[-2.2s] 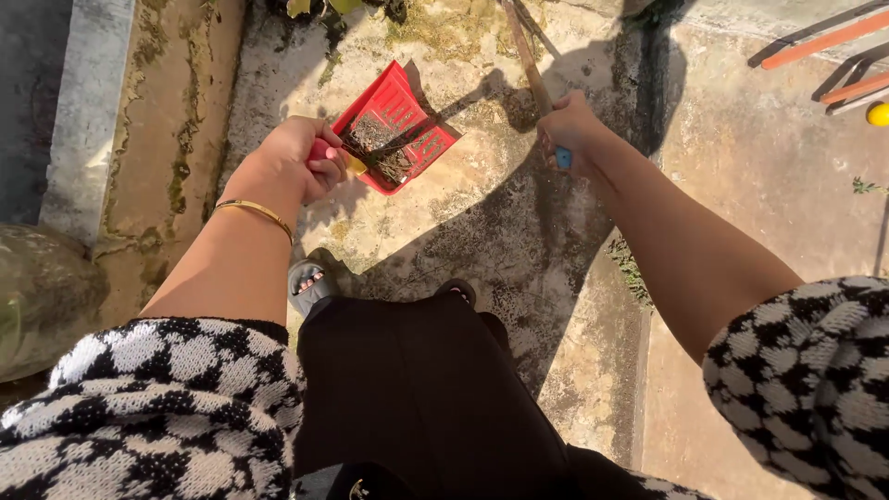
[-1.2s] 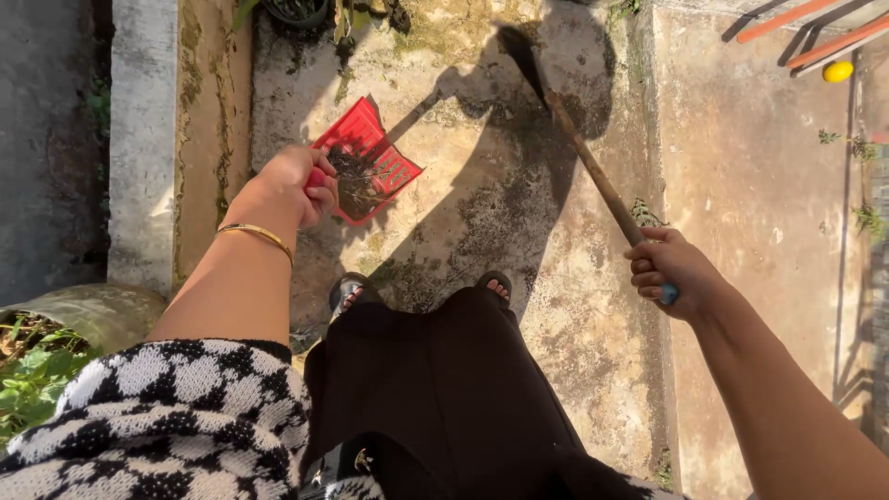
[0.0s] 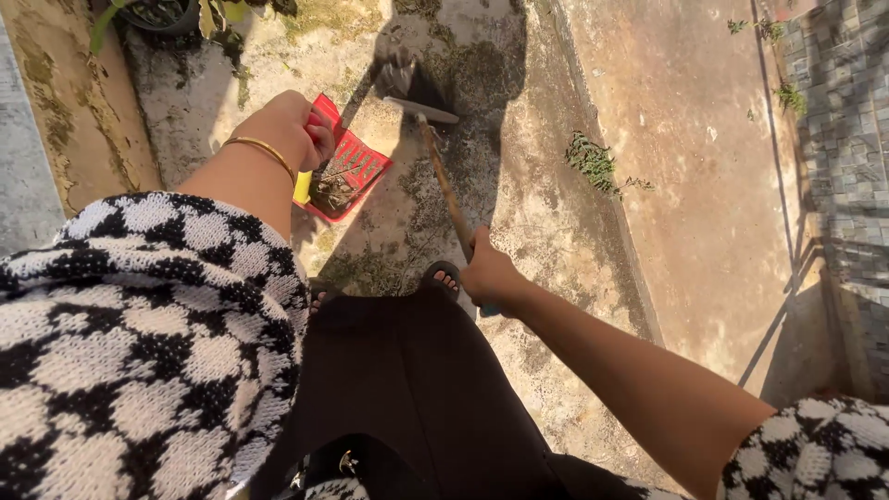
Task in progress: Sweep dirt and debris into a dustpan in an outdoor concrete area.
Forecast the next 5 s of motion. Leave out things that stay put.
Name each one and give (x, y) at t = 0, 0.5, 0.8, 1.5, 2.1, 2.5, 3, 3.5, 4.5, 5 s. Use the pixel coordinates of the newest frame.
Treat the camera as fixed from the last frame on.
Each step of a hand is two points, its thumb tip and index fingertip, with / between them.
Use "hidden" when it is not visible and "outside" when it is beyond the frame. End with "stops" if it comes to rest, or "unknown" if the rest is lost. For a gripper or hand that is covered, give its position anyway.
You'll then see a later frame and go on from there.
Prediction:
red long-handled dustpan: (342, 169) (341, 165) (342, 180) (343, 187) (282, 198) (248, 214) (231, 228) (217, 238) (255, 335) (254, 373)
wooden-handled broom: (443, 181) (586, 180) (515, 205) (508, 163) (545, 75) (368, 213) (430, 19) (303, 199) (325, 225) (303, 265)
left hand: (306, 119)/(304, 112) (301, 175)/(291, 172) (309, 179)/(304, 180) (307, 184)/(304, 183) (222, 227)/(218, 230) (203, 227)/(181, 234) (184, 261)/(173, 271) (199, 263)/(185, 269) (237, 372)/(233, 390) (206, 422)/(196, 444)
right hand: (471, 268)/(476, 244) (609, 254)/(612, 243) (507, 283)/(523, 268) (514, 232)/(520, 223) (558, 119)/(565, 120) (451, 308)/(445, 279) (452, 69)/(455, 73) (416, 275)/(412, 238) (419, 254)/(395, 220) (394, 296)/(379, 271)

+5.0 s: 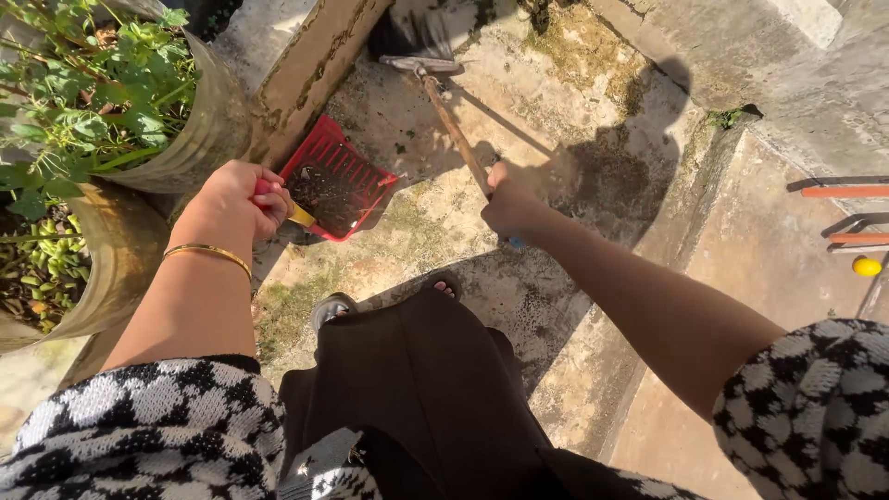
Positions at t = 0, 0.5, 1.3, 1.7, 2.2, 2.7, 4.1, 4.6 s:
red long-handled dustpan: (335, 182) (322, 179) (311, 199) (302, 211) (335, 253) (366, 295) (232, 358) (212, 369)
wooden-handled broom: (456, 133) (594, 130) (443, 142) (375, 278) (603, 281) (446, 418) (423, 217) (318, 462)
left hand: (276, 180)/(256, 186) (279, 161)/(267, 163) (293, 163)/(292, 161) (272, 181)/(263, 180) (306, 274)/(291, 275) (348, 271)/(339, 274) (198, 386)/(179, 396) (183, 384)/(162, 394)
right hand: (491, 212)/(494, 188) (596, 179)/(592, 186) (467, 235)/(483, 213) (444, 390)/(450, 350) (618, 329)/(620, 325) outside (438, 270)/(446, 255) outside

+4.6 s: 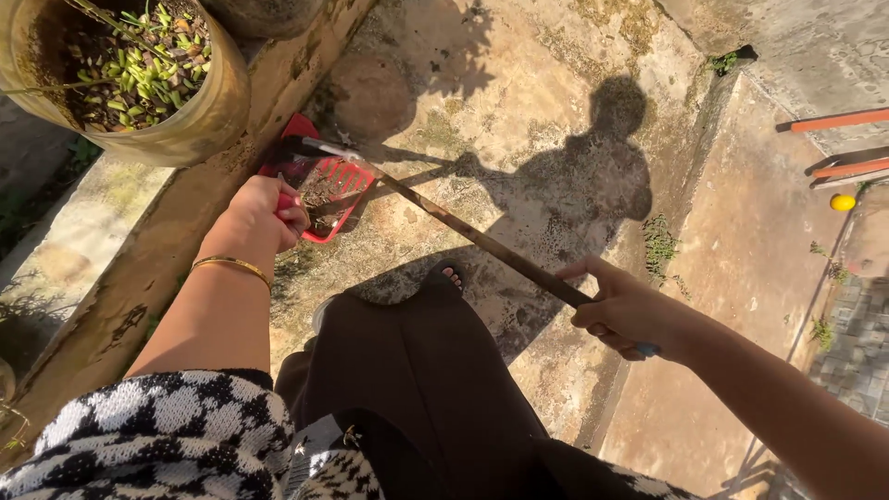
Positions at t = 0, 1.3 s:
red long-handled dustpan: (321, 182) (375, 272)
wooden-handled broom: (456, 225) (530, 273)
left hand: (294, 196)/(276, 200) (364, 285)/(356, 289)
right hand: (566, 317)/(559, 280) (544, 343)/(557, 327)

